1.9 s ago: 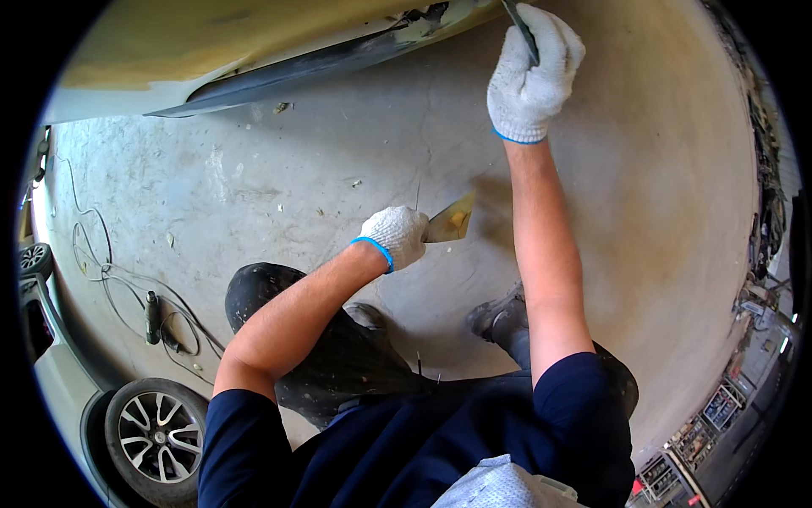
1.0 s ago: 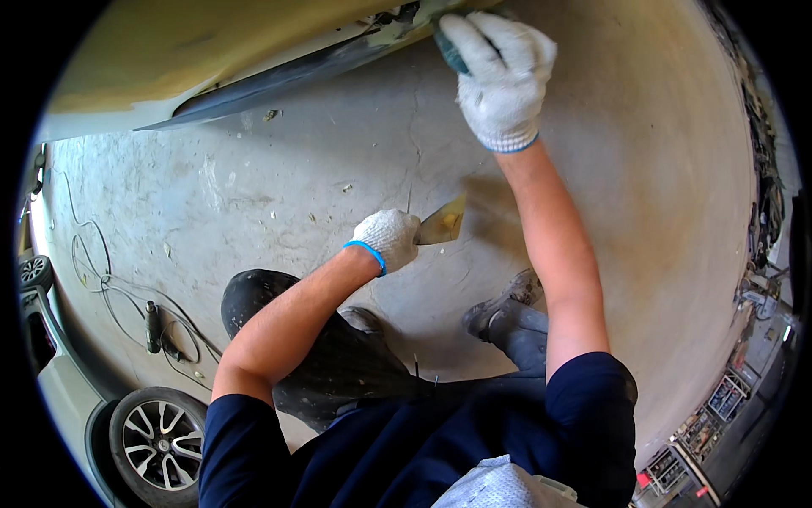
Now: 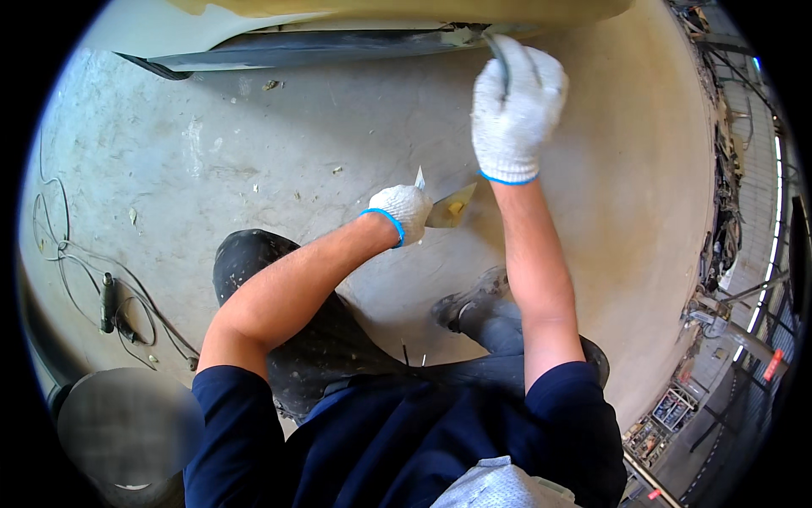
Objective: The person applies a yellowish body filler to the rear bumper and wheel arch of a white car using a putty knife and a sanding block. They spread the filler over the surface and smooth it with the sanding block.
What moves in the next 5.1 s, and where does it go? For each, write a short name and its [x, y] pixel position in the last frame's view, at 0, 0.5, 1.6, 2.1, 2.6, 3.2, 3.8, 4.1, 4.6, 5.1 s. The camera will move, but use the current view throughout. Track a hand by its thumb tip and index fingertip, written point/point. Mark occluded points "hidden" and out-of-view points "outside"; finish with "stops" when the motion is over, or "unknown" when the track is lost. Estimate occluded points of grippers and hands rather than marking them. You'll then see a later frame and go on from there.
metal putty knives with yellow filler: [448, 210] [452, 210] hidden [442, 214] [442, 216] [422, 226] [428, 220] [478, 203] [540, 193] [497, 166]
blue-green filler spreader block: [499, 63] [491, 61] [432, 74] [464, 57] [456, 51] [408, 83] [451, 78] [398, 105] [633, 235] [577, 216]
left hand: [411, 223]/[412, 220] [415, 222]/[417, 218] [413, 226]/[415, 219] [408, 225]/[409, 219] [408, 225]/[410, 221] [406, 225]/[407, 220] [408, 224]/[413, 220] [459, 222]/[464, 205] [525, 231]/[506, 217] [483, 211]/[462, 201]
right hand: [492, 63]/[496, 38] [489, 64]/[492, 41] [418, 70]/[439, 46] [457, 58]/[466, 44] [442, 55]/[449, 44] [415, 81]/[421, 63] [436, 78]/[442, 60] [413, 104]/[413, 90] [643, 243]/[642, 228] [579, 220]/[581, 204]

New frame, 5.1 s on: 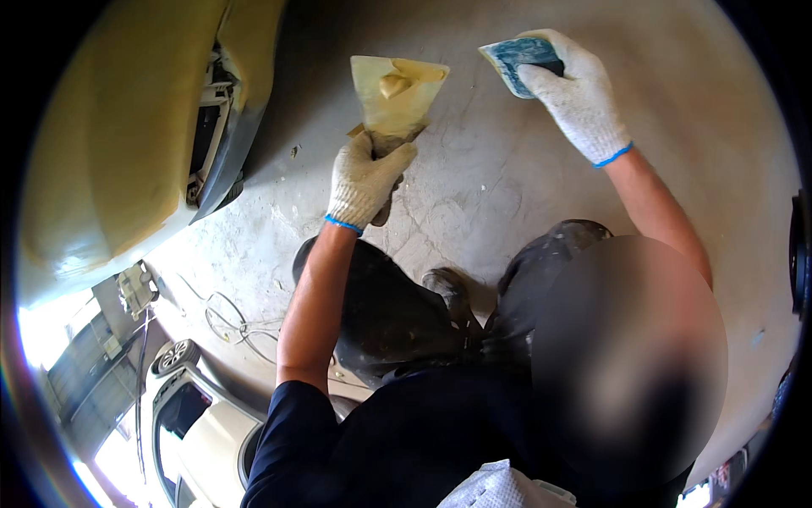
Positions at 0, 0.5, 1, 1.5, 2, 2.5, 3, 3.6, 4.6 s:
metal putty knives with yellow filler: [395, 99] [403, 106] [370, 169] [389, 230] hidden hidden hidden hidden hidden
blue-green filler spreader block: [520, 62] [470, 95] [453, 110] [305, 110] [279, 110] [268, 95] [286, 107] [261, 78] [272, 78]
left hand: [414, 148]/[399, 151] [416, 155]/[394, 159] [365, 204]/[355, 202] [368, 244]/[369, 231] [356, 262]/[364, 242] [361, 265]/[370, 238] [363, 260]/[372, 241] [358, 263]/[368, 236] [358, 263]/[368, 235]
right hand: [524, 66]/[515, 44] [487, 91]/[470, 81] [455, 118]/[443, 108] [305, 100]/[304, 87] [282, 103]/[280, 95] [258, 106]/[259, 103] [288, 99]/[288, 92] [247, 93]/[255, 93] [258, 93]/[260, 93]

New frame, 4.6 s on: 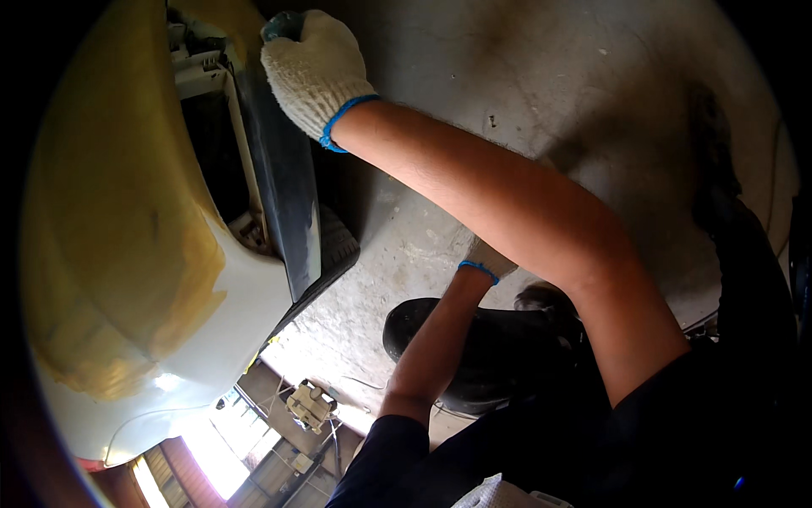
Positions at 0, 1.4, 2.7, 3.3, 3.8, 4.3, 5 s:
metal putty knives with yellow filler: hidden hidden hidden [490, 73] [458, 27] [438, 81] [429, 142]
blue-green filler spreader block: [283, 27] [321, 51] [318, 34] [499, 6] hidden outside [500, 216]
left hand: [540, 236]/[531, 199] [547, 224]/[539, 198] [543, 213]/[535, 205] [522, 127]/[504, 130] [525, 169]/[484, 153] [489, 179]/[455, 185] [453, 212]/[431, 206]
right hand: [276, 49]/[281, 57] [322, 40]/[308, 41] [316, 35]/[305, 21] [498, 0]/outside unknown

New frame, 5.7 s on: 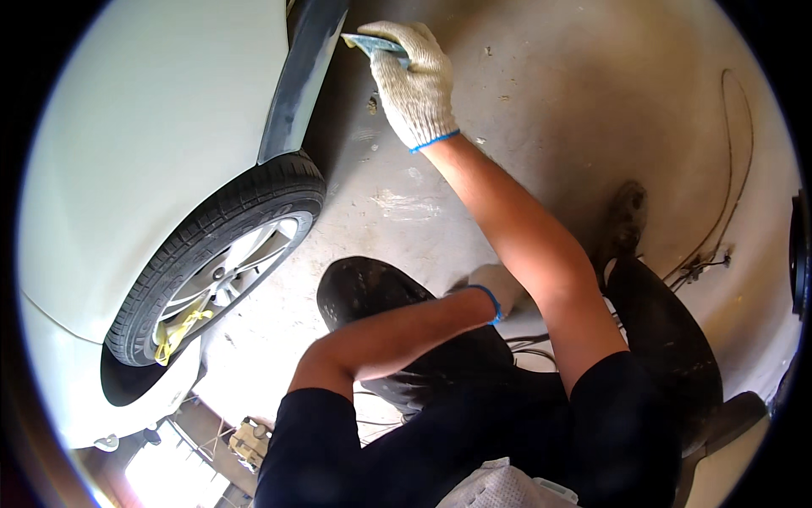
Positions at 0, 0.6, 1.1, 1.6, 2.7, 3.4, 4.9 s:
blue-green filler spreader block: [376, 47] [355, 38] [373, 23] [319, 87] [348, 38] [288, 169] [374, 56]
left hand: [507, 291]/[511, 286] [491, 300]/[492, 296] [490, 300]/[491, 295] [505, 295]/[508, 287] [505, 302]/[505, 297] [513, 302]/[518, 294] [494, 298]/[504, 291]
right hand: [379, 53]/[365, 34] [364, 43]/[347, 25] [374, 25]/[360, 3] [334, 93]/[315, 77] [352, 49]/[345, 27] [307, 170]/[286, 155] [382, 66]/[373, 50]

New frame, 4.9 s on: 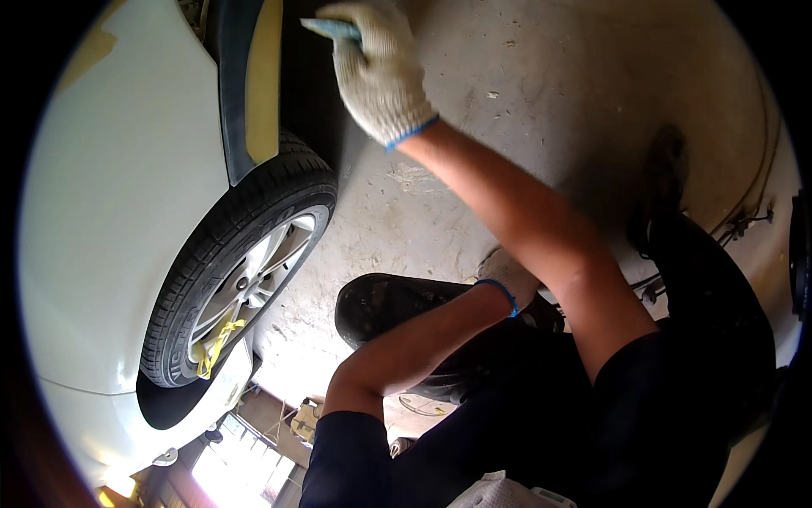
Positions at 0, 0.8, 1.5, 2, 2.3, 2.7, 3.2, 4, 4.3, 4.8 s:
blue-green filler spreader block: [332, 29] [267, 185] [270, 188] [272, 189] [331, 87] [324, 111] [317, 144] [309, 69] [293, 48] [317, 19]
left hand: [532, 268]/[542, 260] [542, 272]/[550, 260] [526, 278]/[532, 270] [539, 272]/[543, 263] [535, 265]/[536, 259] [522, 276]/[526, 270] [540, 263]/[540, 256] [545, 268]/[537, 255] [538, 268]/[537, 257] [525, 269]/[529, 267]
right hand: [345, 38]/[327, 23] [282, 185]/[265, 181] [299, 25]/[276, 20] [292, 177]/[268, 177] [343, 95]/[323, 89] [324, 10]/[299, 14] [319, 140]/[305, 135] [315, 53]/[304, 48] [294, 26]/[286, 25] [322, 13]/[309, 12]

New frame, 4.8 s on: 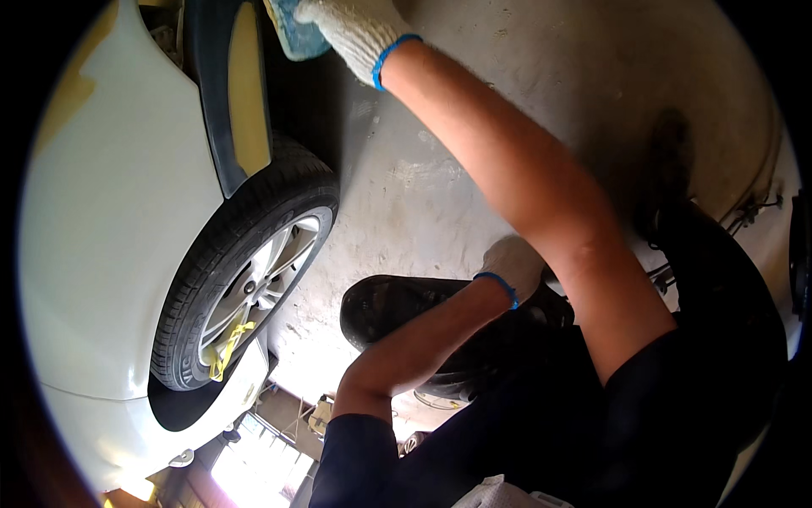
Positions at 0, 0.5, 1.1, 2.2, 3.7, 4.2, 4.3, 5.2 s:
blue-green filler spreader block: [297, 28] [307, 111] [293, 160] [307, 44] [741, 56] hidden hidden hidden
left hand: [530, 264]/[533, 261] [545, 257]/[544, 250] [541, 264]/[541, 256] [529, 263]/[527, 257] [602, 360]/[583, 342] unknown
right hand: [300, 21]/[288, 21] [318, 116]/[300, 105] [304, 161]/[286, 153] [314, 51]/[300, 44] unknown

